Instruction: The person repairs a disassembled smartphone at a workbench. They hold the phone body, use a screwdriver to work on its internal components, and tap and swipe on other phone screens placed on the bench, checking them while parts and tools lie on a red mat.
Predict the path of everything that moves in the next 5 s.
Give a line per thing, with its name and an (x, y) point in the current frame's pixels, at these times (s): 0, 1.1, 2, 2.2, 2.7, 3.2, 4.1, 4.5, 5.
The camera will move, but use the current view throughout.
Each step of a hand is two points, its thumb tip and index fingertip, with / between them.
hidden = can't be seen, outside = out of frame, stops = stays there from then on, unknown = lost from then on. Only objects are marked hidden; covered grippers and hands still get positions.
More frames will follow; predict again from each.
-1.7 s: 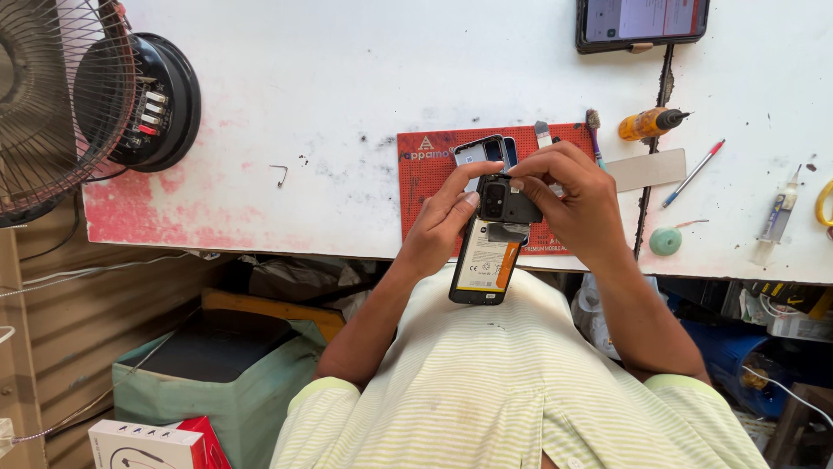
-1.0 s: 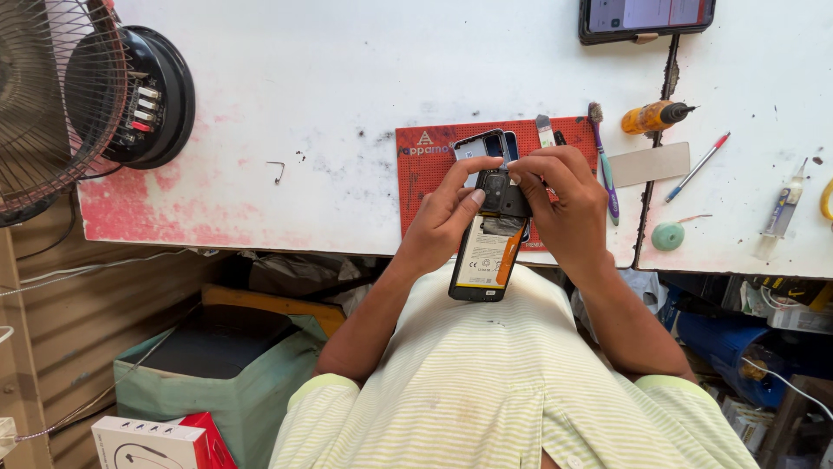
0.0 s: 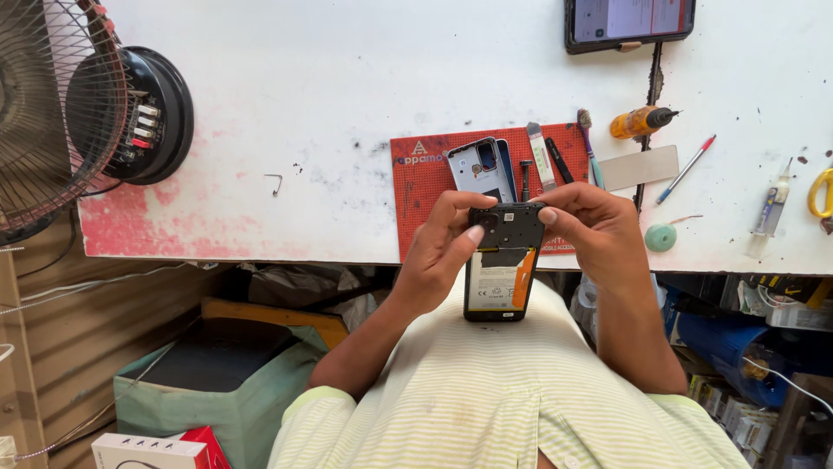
opened smartphone body with exposed battery: (501, 261) (497, 260) (495, 259) (495, 261) (497, 260) (499, 265) (494, 263) (480, 265) (435, 269)
left hand: (477, 229)/(489, 205) (488, 224)/(482, 201) (488, 237)/(479, 191) (492, 231)/(484, 196) (495, 232)/(488, 198) (489, 220)/(487, 212) (472, 223)/(482, 197) (454, 245)/(459, 193) (422, 229)/(410, 210)
right hand: (545, 212)/(540, 203) (539, 227)/(526, 208) (531, 222)/(525, 197) (531, 220)/(526, 200) (534, 221)/(529, 201) (532, 227)/(528, 209) (524, 244)/(518, 198) (508, 242)/(500, 217) (521, 193)/(515, 181)

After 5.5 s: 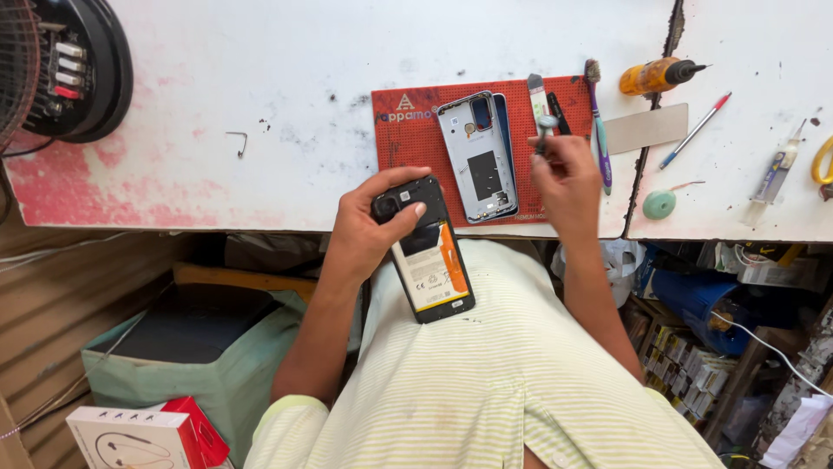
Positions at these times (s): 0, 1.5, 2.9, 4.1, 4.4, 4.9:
opened smartphone body with exposed battery: (424, 250) (441, 231) stops
black precision screwdriver with silver cap: (543, 141) (554, 161) (503, 169) (523, 161) (541, 198) (532, 202)
left hand: (424, 210)/(426, 173) (442, 187)/(444, 152) (436, 202)/(445, 157) (450, 194)/(451, 150) stops
right hand: (536, 157)/(542, 140) (543, 166)/(590, 154) (494, 172)/(506, 168) (508, 181)/(515, 153) (531, 190)/(605, 186) (517, 197)/(584, 200)

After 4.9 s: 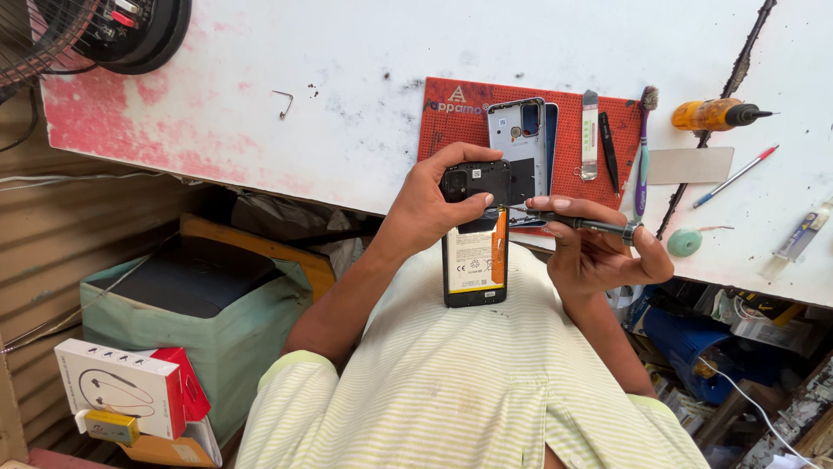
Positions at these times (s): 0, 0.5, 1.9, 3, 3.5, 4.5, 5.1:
black precision screwdriver with silver cap: (575, 221) (548, 231) (544, 224) (535, 195) (508, 177) (589, 198) (580, 198)
left hand: (489, 201)/(499, 158) (489, 203)/(498, 160) (489, 210)/(498, 168) (482, 198)/(500, 165) (501, 199)/(510, 168) stops
right hand: (556, 214)/(630, 229) (559, 240)/(599, 244) (532, 235)/(588, 232) (529, 195)/(537, 187) (511, 181)/(515, 167) (566, 190)/(645, 211) (554, 190)/(635, 209)

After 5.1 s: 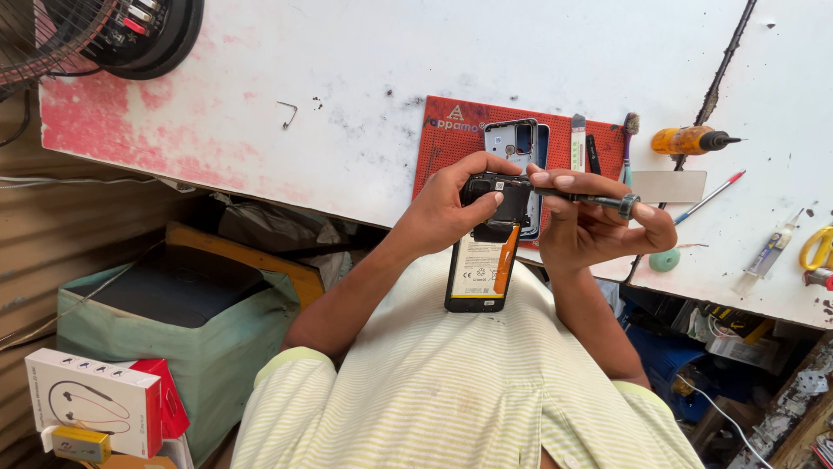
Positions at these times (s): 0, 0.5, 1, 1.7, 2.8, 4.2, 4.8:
opened smartphone body with exposed battery: (485, 244) (483, 246) (479, 251) (447, 256) (486, 272) stops
black precision screwdriver with silver cap: (579, 197) (547, 214) (532, 214) (472, 195) (655, 192) (513, 219) (539, 208)
left hand: (498, 200)/(515, 173) (497, 200)/(513, 177) (493, 205)/(504, 181) (462, 199)/(471, 174) (495, 226)/(507, 208) (498, 220)/(501, 211) (502, 215)/(507, 209)
right hand: (554, 191)/(631, 205) (546, 224)/(584, 222) (523, 213)/(556, 211) (477, 206)/(489, 198) (627, 204)/(666, 182) (517, 230)/(528, 212) (538, 223)/(541, 199)

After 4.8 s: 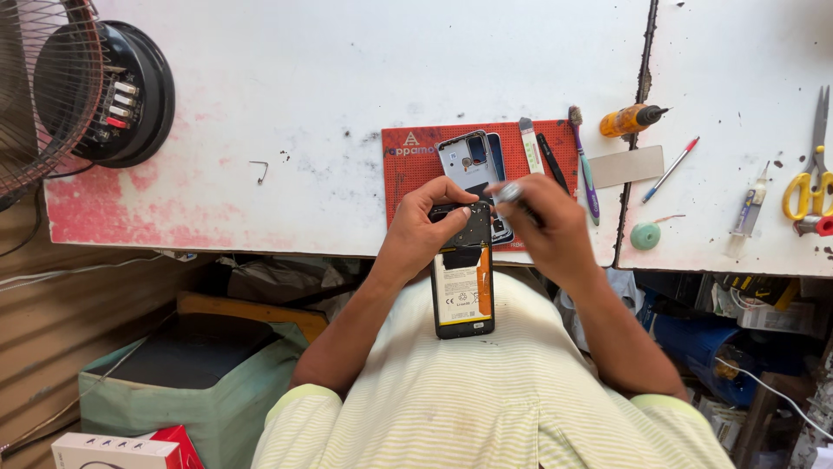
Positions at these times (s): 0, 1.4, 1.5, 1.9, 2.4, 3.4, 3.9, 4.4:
black precision screwdriver with silver cap: (500, 197) (541, 221) (541, 219) (532, 217) (506, 234) (509, 214) (515, 200) (550, 187)
left hand: (469, 212)/(473, 205) (473, 209)/(475, 205) (474, 208)/(476, 205) (474, 208)/(476, 205) (473, 213)/(479, 206) (469, 211)/(474, 206) (466, 210)/(466, 203) (450, 204)/(459, 189)
right hand: (503, 211)/(499, 187) (531, 220)/(591, 226) (532, 220)/(593, 225) (525, 233)/(581, 228) (514, 252)/(548, 246) (500, 230)/(553, 219) (507, 206)/(565, 191) (543, 190)/(590, 184)

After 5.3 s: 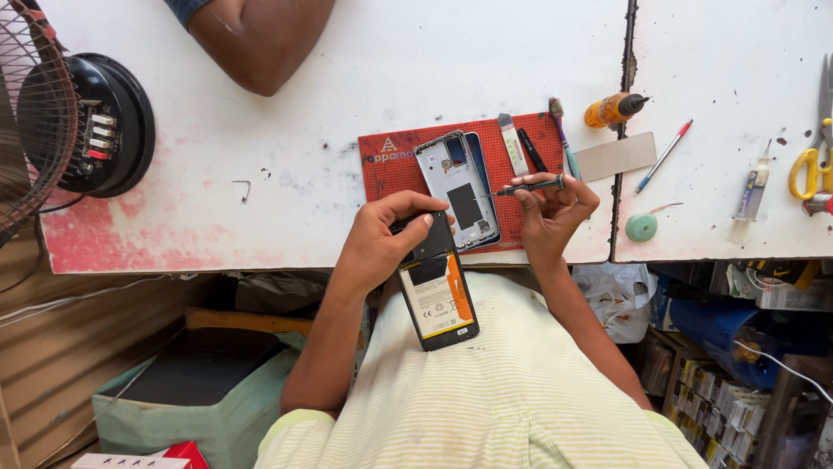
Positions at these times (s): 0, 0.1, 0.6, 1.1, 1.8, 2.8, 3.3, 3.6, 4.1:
opened smartphone body with exposed battery: (435, 280) (434, 279) (433, 278) (435, 281) (437, 283) (450, 265) (449, 260) stops
black precision screwdriver with silver cap: (525, 188) (538, 185) (477, 201) (484, 201) (453, 217) (499, 189) (539, 211) (534, 210) (532, 207)
left hand: (429, 221)/(444, 208) (427, 217)/(443, 205) (430, 225)/(444, 206) (440, 224)/(451, 207) (442, 222)/(450, 206) (455, 205)/(465, 191) (458, 198)/(467, 186) stops
right hand: (520, 190)/(563, 176) (522, 188)/(554, 165) (474, 206)/(484, 197) (477, 211)/(487, 199) (461, 224)/(459, 206) (484, 198)/(478, 189) (533, 216)/(597, 223) (523, 211)/(586, 218) (520, 210)/(579, 215)

